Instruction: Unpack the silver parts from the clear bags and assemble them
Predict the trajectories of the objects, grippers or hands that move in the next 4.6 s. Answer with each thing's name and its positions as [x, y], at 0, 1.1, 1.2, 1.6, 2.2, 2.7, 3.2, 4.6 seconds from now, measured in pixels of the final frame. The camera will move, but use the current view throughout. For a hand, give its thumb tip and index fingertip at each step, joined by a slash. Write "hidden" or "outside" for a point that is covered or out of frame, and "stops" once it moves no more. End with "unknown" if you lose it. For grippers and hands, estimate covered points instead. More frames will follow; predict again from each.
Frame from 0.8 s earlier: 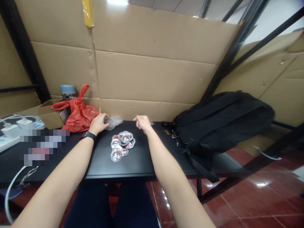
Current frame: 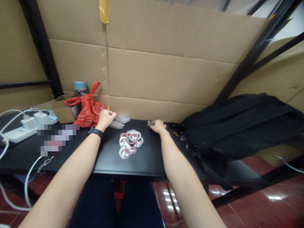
clear plastic bag: [150, 124] [140, 116] [141, 114] [133, 120] [124, 120] stops
left hand: [136, 115]/[137, 118] [141, 118]/[147, 111] [141, 119]/[148, 113] [149, 124]/[155, 119] [142, 120]/[143, 119] [142, 118]/[146, 115] [144, 118]/[149, 116] [144, 125]/[145, 126]
right hand: [172, 127]/[171, 124] [167, 112]/[168, 110] [166, 112]/[167, 110] [156, 116]/[157, 114] [162, 124]/[160, 123] [165, 125]/[161, 123] [161, 124]/[159, 124] [161, 131]/[156, 125]

